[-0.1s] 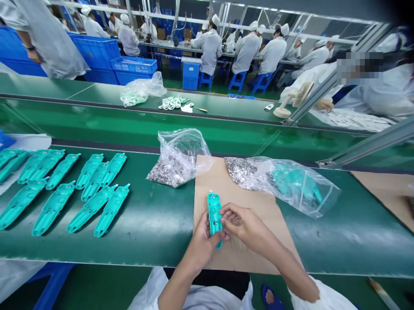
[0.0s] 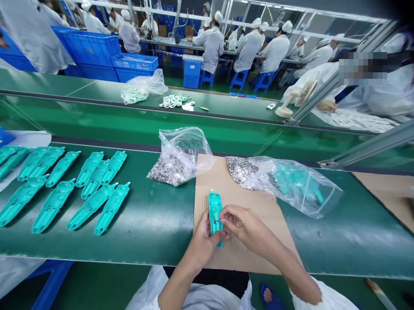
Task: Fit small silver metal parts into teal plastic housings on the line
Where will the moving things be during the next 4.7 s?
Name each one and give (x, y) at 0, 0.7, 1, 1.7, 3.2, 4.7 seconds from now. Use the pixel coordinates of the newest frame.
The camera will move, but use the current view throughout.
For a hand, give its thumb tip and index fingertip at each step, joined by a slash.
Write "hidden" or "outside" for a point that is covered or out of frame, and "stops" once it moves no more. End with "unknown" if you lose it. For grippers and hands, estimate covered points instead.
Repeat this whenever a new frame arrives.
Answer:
right hand: (222, 221)/(219, 224) (224, 221)/(221, 226) (223, 219)/(220, 227) (222, 219)/(223, 228) (223, 219)/(217, 221) (229, 217)/(227, 211)

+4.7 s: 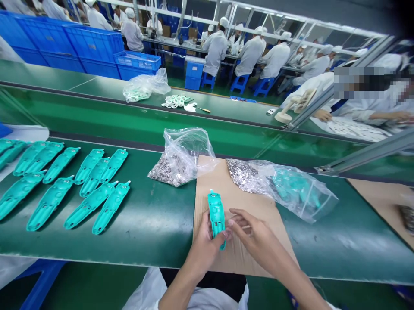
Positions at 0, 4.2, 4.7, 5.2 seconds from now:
teal plastic housing: (217, 219) outside hidden hidden
left hand: (233, 227)/(224, 210) (123, 212)/(111, 202) (110, 222)/(99, 213) (120, 220)/(113, 216)
right hand: (232, 219)/(229, 212) (243, 166)/(228, 170) (174, 167)/(171, 167) (174, 167)/(172, 165)

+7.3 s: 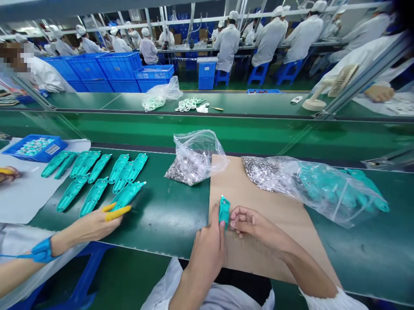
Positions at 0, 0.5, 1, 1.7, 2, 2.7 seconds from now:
left hand: (226, 222)/(220, 205) (224, 220)/(229, 215) (223, 220)/(219, 205) stops
right hand: (229, 224)/(233, 222) (223, 221)/(223, 224) (226, 223)/(223, 228) (226, 217)/(224, 221) (224, 218)/(222, 221) (226, 220)/(222, 218)

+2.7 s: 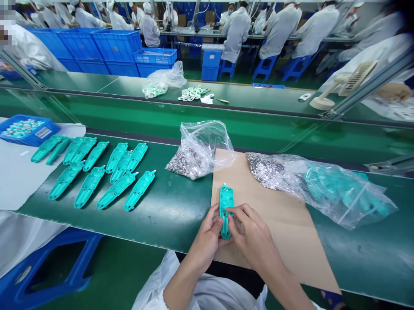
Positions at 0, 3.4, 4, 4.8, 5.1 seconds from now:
left hand: (226, 216)/(224, 204) (224, 212)/(217, 201) (225, 213)/(220, 202) stops

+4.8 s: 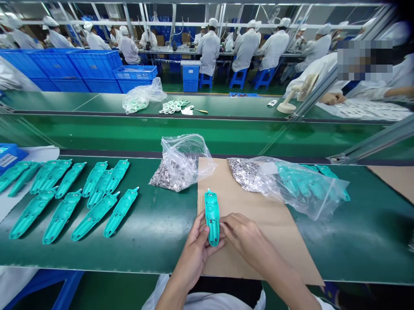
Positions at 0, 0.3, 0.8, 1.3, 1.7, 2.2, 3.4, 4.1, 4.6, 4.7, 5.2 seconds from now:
right hand: (223, 224)/(218, 229) (228, 219)/(222, 223) (229, 223)/(219, 224) (220, 219)/(213, 222) (217, 221)/(212, 223) (218, 222)/(212, 224) (217, 222)/(214, 225) (218, 220)/(215, 224) (220, 221)/(219, 226) stops

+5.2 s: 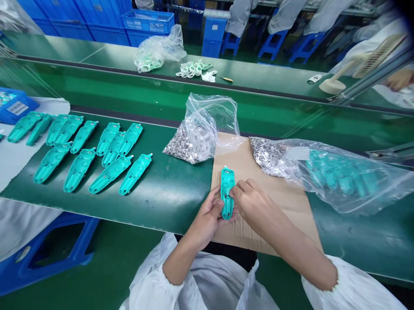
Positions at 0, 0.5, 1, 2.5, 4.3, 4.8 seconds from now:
teal plastic housing: (227, 194) (227, 193) (227, 194) outside hidden hidden
right hand: (239, 196)/(235, 203) (234, 197)/(232, 202) (239, 193)/(233, 193) outside unknown

